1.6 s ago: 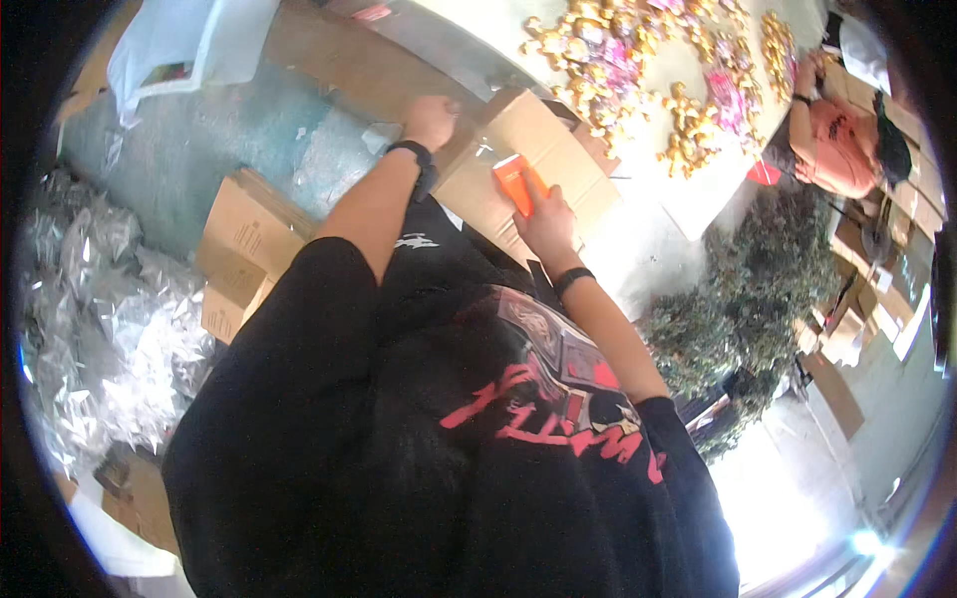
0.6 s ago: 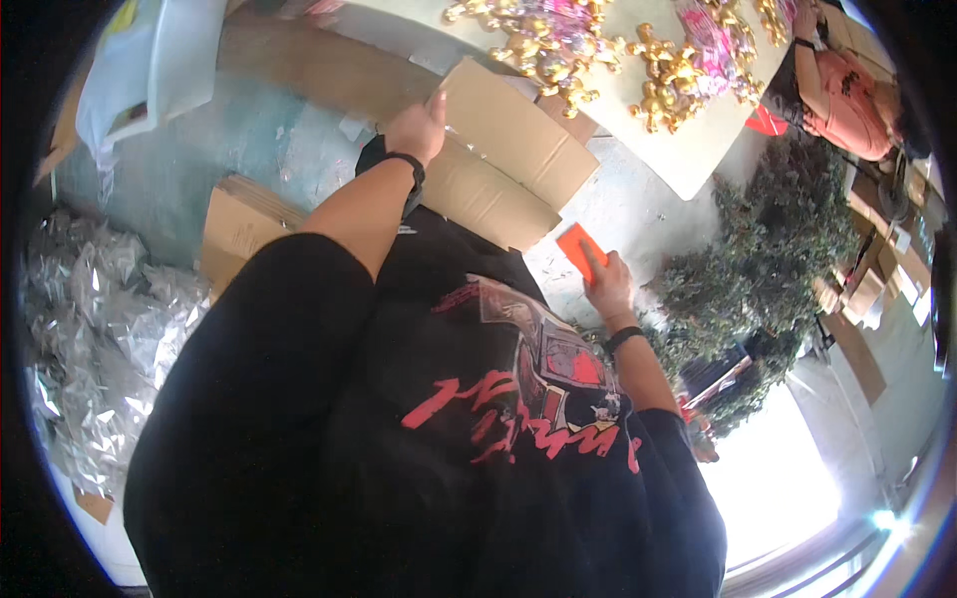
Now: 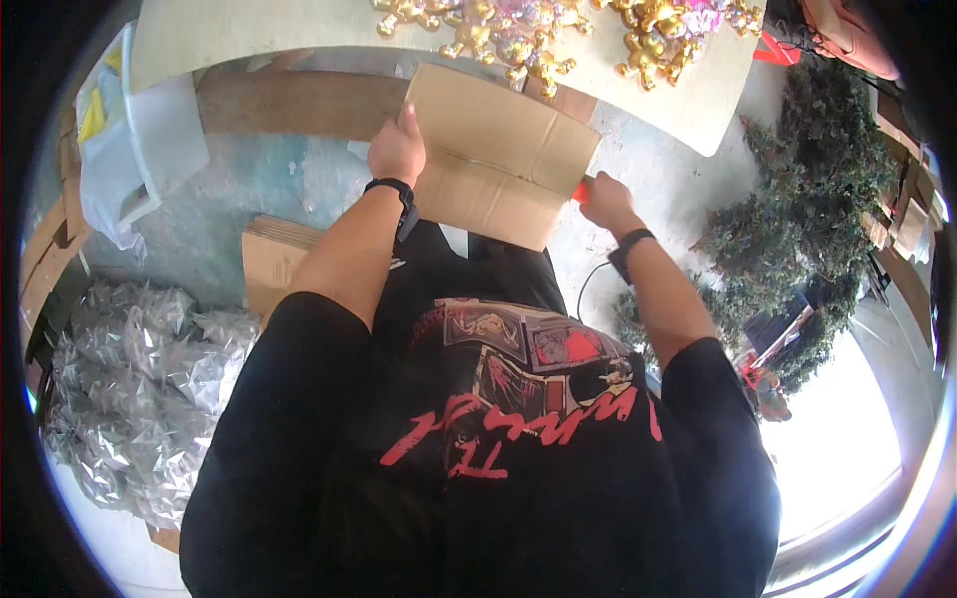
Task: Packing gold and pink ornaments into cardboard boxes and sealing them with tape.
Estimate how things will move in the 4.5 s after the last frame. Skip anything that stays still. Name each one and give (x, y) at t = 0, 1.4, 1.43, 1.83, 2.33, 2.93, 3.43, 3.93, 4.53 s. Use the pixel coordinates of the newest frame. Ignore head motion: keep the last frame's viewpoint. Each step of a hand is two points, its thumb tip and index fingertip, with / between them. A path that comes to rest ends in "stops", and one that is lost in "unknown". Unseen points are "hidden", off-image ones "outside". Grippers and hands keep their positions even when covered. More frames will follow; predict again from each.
orange tape dispenser: (583, 190) (542, 292) (537, 298) (523, 282) (519, 234) (537, 258) (517, 224) (478, 278) (390, 259)
taped cardboard box: (496, 155) (509, 175) (510, 172) (504, 172) (515, 182) (480, 158) (487, 145) (493, 158) (493, 158)
left hand: (413, 105)/(403, 123) (598, 110)/(589, 115) (599, 107)/(589, 110) (595, 104)/(587, 101) (551, 171)/(565, 134) (429, 178)/(463, 157) (406, 172)/(400, 162) (452, 201)/(435, 212) (407, 185)/(413, 193)
right hand: (586, 202)/(579, 182) (489, 294)/(533, 275) (485, 300)/(528, 280) (475, 292)/(513, 268) (492, 238)/(495, 225) (517, 244)/(552, 236) (515, 204)/(524, 197) (472, 260)/(494, 230) (381, 262)/(416, 229)

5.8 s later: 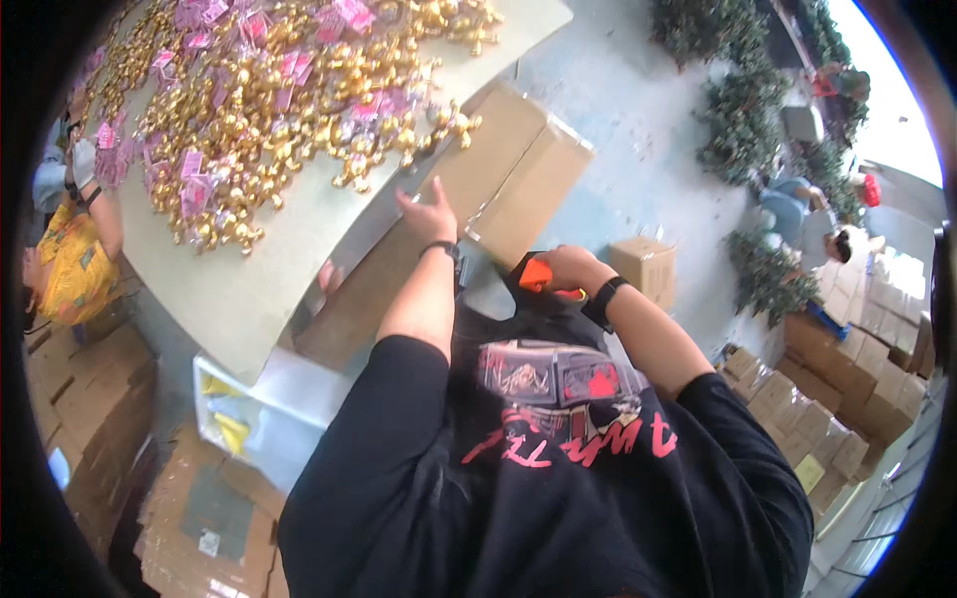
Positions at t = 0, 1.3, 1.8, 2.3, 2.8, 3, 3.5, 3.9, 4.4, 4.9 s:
orange tape dispenser: (541, 277) outside outside outside outside outside outside hidden hidden hidden
taped cardboard box: (505, 172) (493, 184) (490, 182) (508, 207) (497, 238) (528, 250) (624, 276) (624, 284) (639, 294) (623, 308)
left hand: (439, 178)/(398, 187) (490, 235)/(481, 236) (470, 228)/(450, 228) (418, 171)/(419, 178) (461, 151)/(467, 157) (519, 164)/(519, 169) (683, 223)/(679, 223) (690, 251)/(687, 250) (704, 264)/(703, 264) (697, 291)/(694, 289)
right hand: (548, 284)/(539, 258) (409, 133)/(413, 104) (511, 115)/(522, 92) (563, 199)/(584, 202) (547, 272)/(555, 282) (578, 294)/(575, 301) (638, 345)/(628, 359) (627, 353)/(614, 370) (634, 365)/(619, 380) (622, 371)/(600, 384)

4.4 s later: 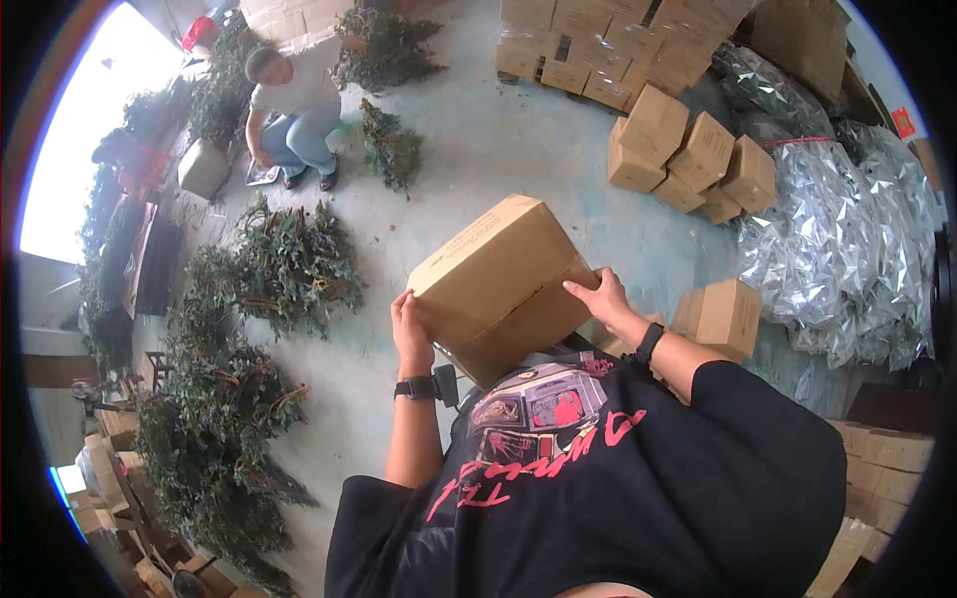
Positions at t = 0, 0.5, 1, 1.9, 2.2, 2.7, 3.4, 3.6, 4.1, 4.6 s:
taped cardboard box: (501, 289) (527, 284) (525, 244) (601, 198) stops
taped cardboard box: (610, 335) (610, 335) (610, 335) (610, 335) (610, 335) (610, 335) (610, 335) (610, 335) (610, 335) (626, 465)
left hand: (412, 296)/(415, 289) (450, 259)/(453, 258) (481, 229)/(481, 226) (549, 200)/(546, 205) (539, 169)/(539, 169) (600, 262)/(584, 248) (669, 328)/(671, 321) (695, 344)/(692, 343) (641, 418)/(640, 410) (625, 451)/(626, 439)
right hand: (567, 285)/(595, 277) (583, 285)/(611, 291) (587, 267)/(610, 271) (616, 264)/(613, 270) (616, 298)/(608, 307) (587, 360)/(579, 366) (568, 384)/(554, 381) (594, 387)/(582, 384) (561, 445)/(549, 447) (583, 479)/(574, 481)

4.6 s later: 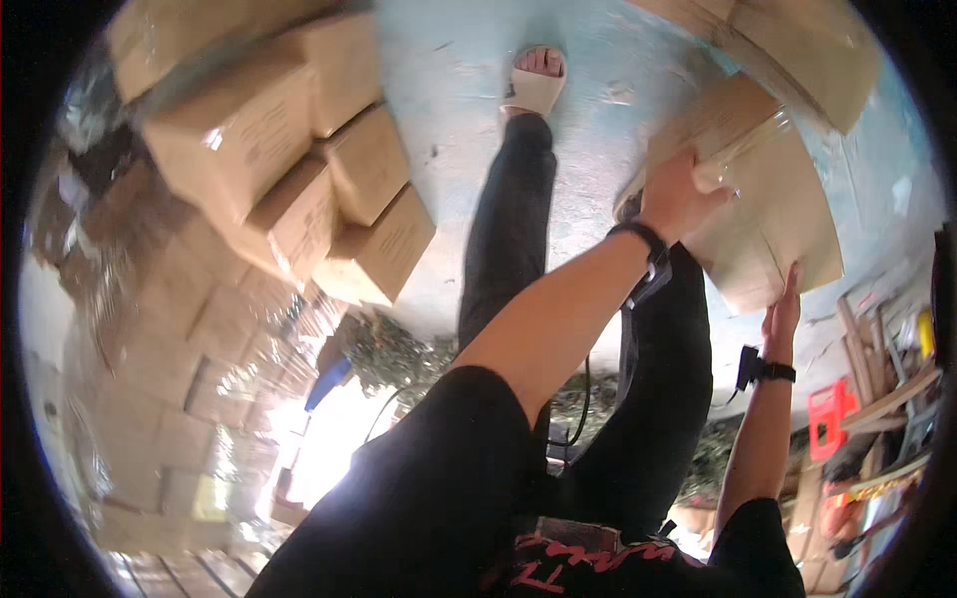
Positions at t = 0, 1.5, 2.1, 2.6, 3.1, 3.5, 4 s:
taped cardboard box: (748, 194) (361, 196) (339, 156) stops
printed cardboard box: outside outside outside (244, 4) (174, 58) (199, 64) (202, 54)
left hand: (704, 186)/(678, 153) (346, 209)/(330, 207) outside outside/(271, 1) (177, 94)/(168, 89) (247, 92)/(249, 84) (440, 177)/(449, 188)
right hand: (765, 270)/(771, 264) (407, 193)/(421, 165) outside (341, 30)/outside (206, 115)/(203, 72) (407, 68)/(434, 66) outside

